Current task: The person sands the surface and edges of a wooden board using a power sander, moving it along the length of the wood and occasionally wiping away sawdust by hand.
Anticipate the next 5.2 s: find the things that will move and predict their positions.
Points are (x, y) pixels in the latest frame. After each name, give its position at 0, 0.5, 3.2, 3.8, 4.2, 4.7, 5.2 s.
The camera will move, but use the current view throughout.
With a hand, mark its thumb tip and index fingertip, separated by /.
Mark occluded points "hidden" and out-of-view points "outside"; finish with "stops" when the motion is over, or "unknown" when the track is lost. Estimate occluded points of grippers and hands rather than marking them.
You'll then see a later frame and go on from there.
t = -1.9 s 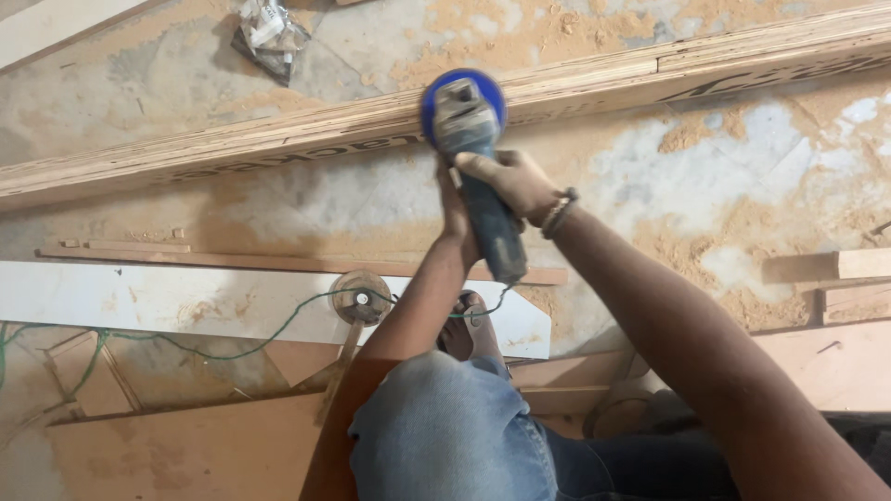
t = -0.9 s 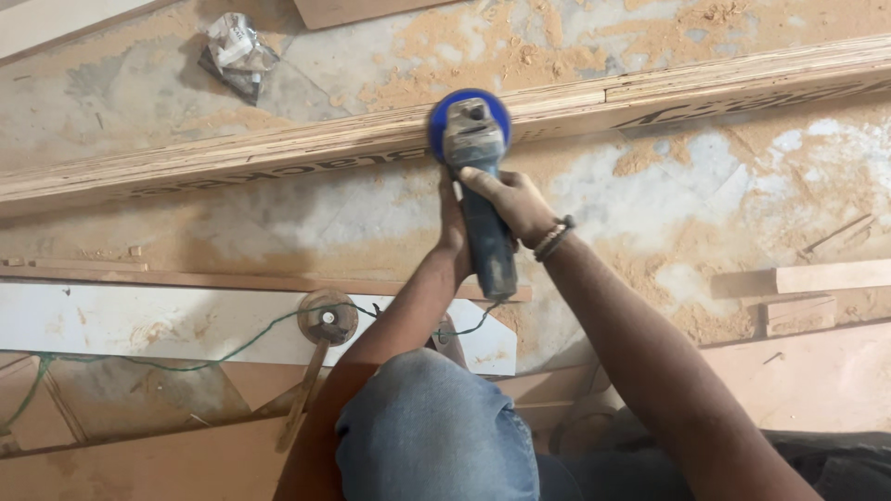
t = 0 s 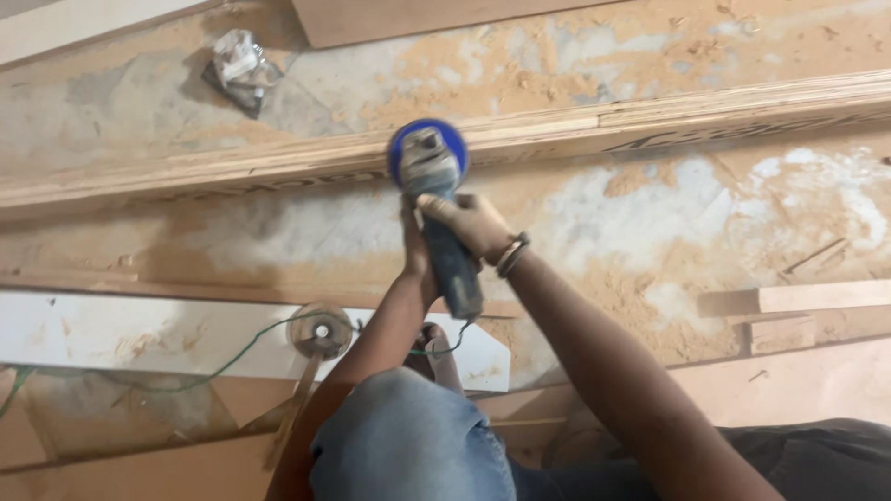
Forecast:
angle grinder sander with blue disc: (437, 209) (544, 196) hidden (815, 147) (698, 154) (715, 146) (718, 166)
left hand: (399, 196)/(472, 212) (506, 171)/(572, 208) (445, 199)/(447, 152) (374, 178)/(341, 133) (584, 267)/(550, 214) (745, 241)/(687, 209) (784, 259)/(764, 246)
right hand: (429, 198)/(436, 212) (543, 180)/(533, 201) (862, 150)/(836, 134) (841, 110)/(821, 98) (695, 145)/(686, 132) (712, 137)/(707, 128) (684, 176)/(730, 144)

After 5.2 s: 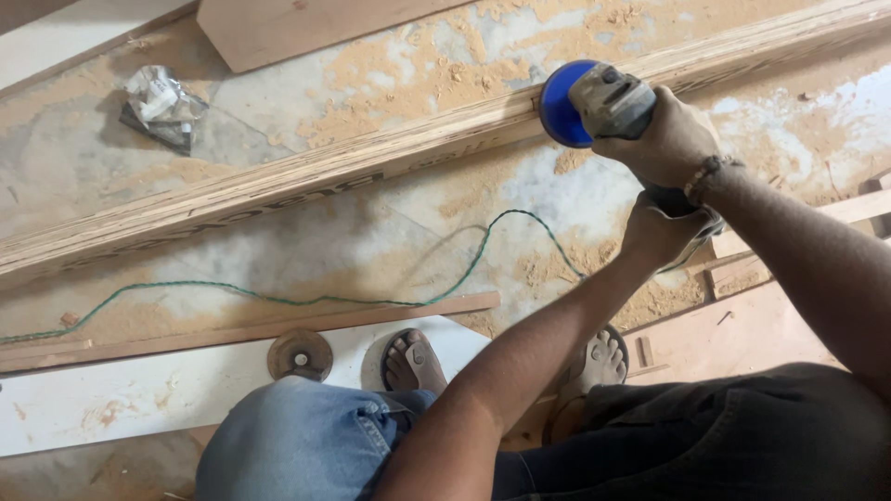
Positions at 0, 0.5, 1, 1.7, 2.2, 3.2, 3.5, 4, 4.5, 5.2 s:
angle grinder sander with blue disc: (633, 135) (634, 144) (623, 142) (570, 135) (559, 138) (502, 143) (561, 145) (475, 151) (310, 183) (525, 161)
left hand: (716, 217)/(697, 206) (487, 192)/(448, 185) (374, 174)/(351, 119) (360, 196)/(343, 133) (372, 203)/(349, 137) (312, 221)/(251, 161) (309, 216)/(247, 160) (239, 196)/(217, 157) (102, 231)/(41, 203) (327, 224)/(263, 155)
right hand: (601, 151)/(640, 111) (600, 152)/(629, 122) (588, 155)/(619, 120) (538, 150)/(564, 123) (527, 154)/(549, 122) (474, 163)/(505, 118) (531, 159)/(551, 138) (447, 173)/(472, 139) (299, 212)/(318, 153) (500, 185)/(528, 153)

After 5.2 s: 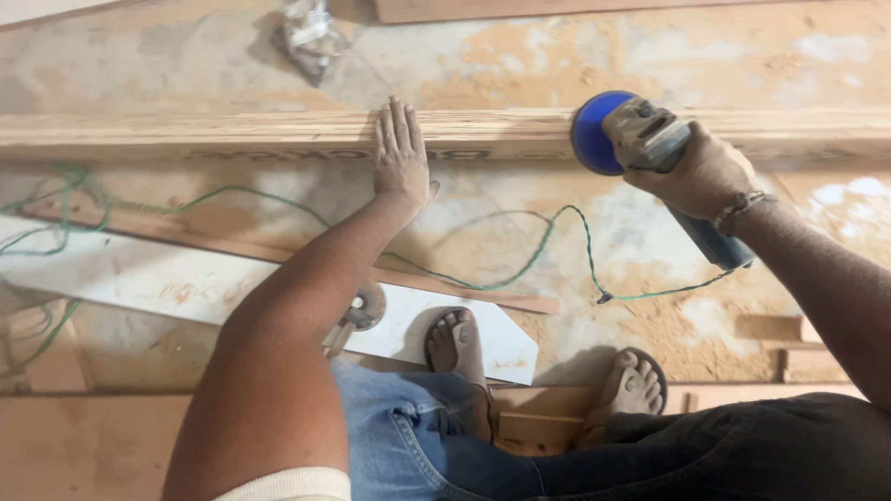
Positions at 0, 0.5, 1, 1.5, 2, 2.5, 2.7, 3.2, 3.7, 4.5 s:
angle grinder sander with blue disc: (663, 164) (795, 183) (722, 168) (807, 174) (767, 167) (802, 181) (760, 176) (862, 187) (742, 158) (730, 156)
left hand: (440, 184)/(407, 104) (522, 184)/(531, 114) (508, 148)/(526, 81) (537, 156)/(543, 84) (531, 156)/(533, 80) (541, 157)/(534, 115) (538, 157)/(538, 117) (512, 157)/(504, 114) (468, 158)/(466, 91) (504, 200)/(511, 122)
right hand: (631, 181)/(667, 158) (757, 183)/(794, 157) (689, 181)/(741, 150) (771, 173)/(797, 148) (725, 169)/(752, 145) (757, 185)/(790, 155) (724, 189)/(773, 153) (821, 187)/(857, 171) (707, 172)/(765, 138) (696, 163)/(725, 139)

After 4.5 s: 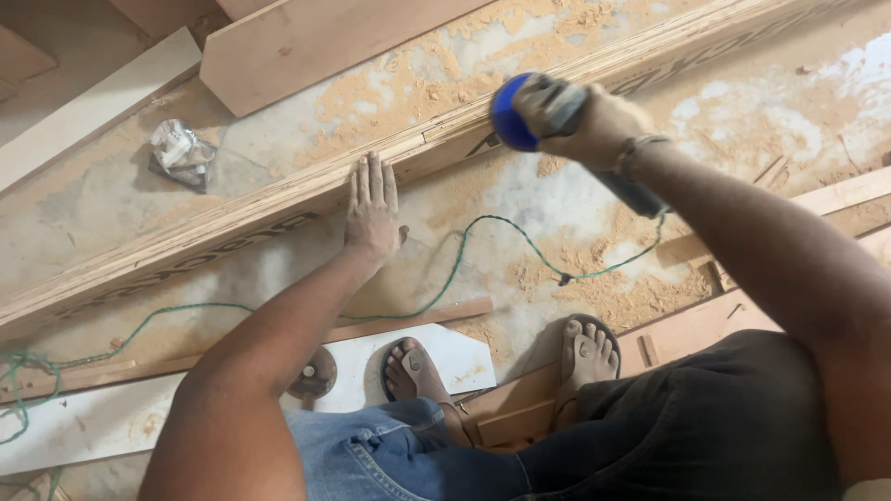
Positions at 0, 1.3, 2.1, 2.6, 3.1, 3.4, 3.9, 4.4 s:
angle grinder sander with blue disc: (575, 132) (635, 112) (605, 120) (606, 119) (616, 117) (659, 111) (577, 124) (646, 117)
right hand: (547, 149)/(568, 118) (605, 125)/(631, 97) (573, 133)/(597, 105) (570, 133)/(597, 112) (584, 126)/(606, 106) (629, 115)/(654, 91) (548, 140)/(571, 110) (615, 122)/(629, 93)

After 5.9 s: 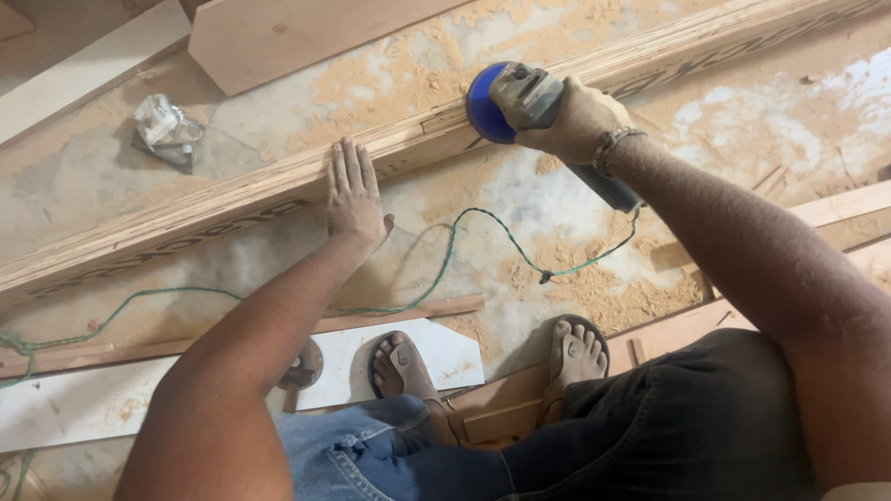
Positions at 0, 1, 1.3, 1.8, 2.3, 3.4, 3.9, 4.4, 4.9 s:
angle grinder sander with blue disc: (548, 124) (534, 136) (591, 129) (608, 130) (433, 164) (410, 182) (576, 152) (695, 129) (683, 116)
left hand: (393, 219)/(357, 147) (350, 222)/(300, 157) (345, 219)/(284, 162) (462, 277)/(421, 214) (482, 351)/(472, 325) (478, 350)/(463, 332) (501, 346)/(499, 322) (486, 213)/(477, 175) (452, 218)/(431, 139)
right hand: (527, 142)/(562, 109) (509, 156)/(544, 119) (561, 142)/(577, 114) (576, 138)/(603, 115) (413, 185)/(436, 129) (394, 211)/(418, 151) (548, 170)/(574, 144) (658, 130)/(689, 113) (648, 122)/(669, 101)

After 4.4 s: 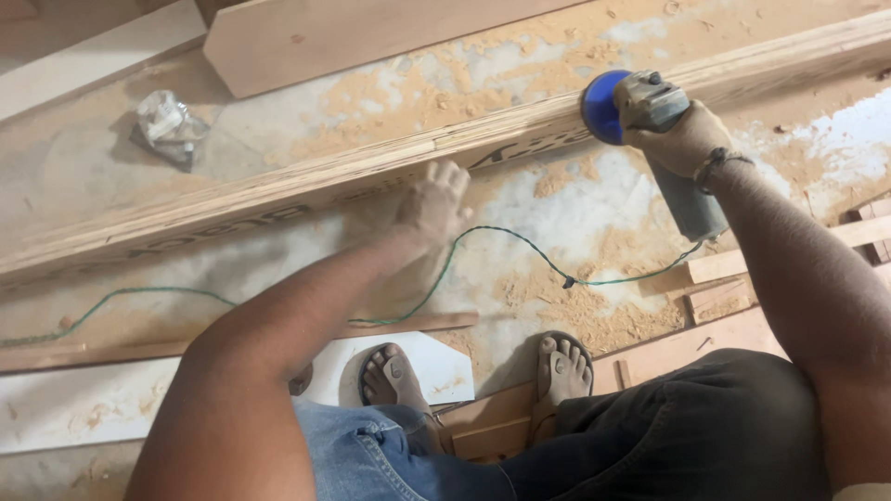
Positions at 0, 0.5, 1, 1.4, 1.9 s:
angle grinder sander with blue disc: (661, 142) (651, 130) (628, 133) (678, 123) (653, 122)
left hand: (470, 213)/(461, 178) (435, 218)/(419, 140) (429, 204)/(411, 129) (436, 206)/(414, 133) (436, 208)/(420, 135)
right hand: (629, 141)/(656, 128) (620, 133)/(639, 116) (599, 137)/(620, 116) (645, 123)/(670, 105) (622, 125)/(648, 108)

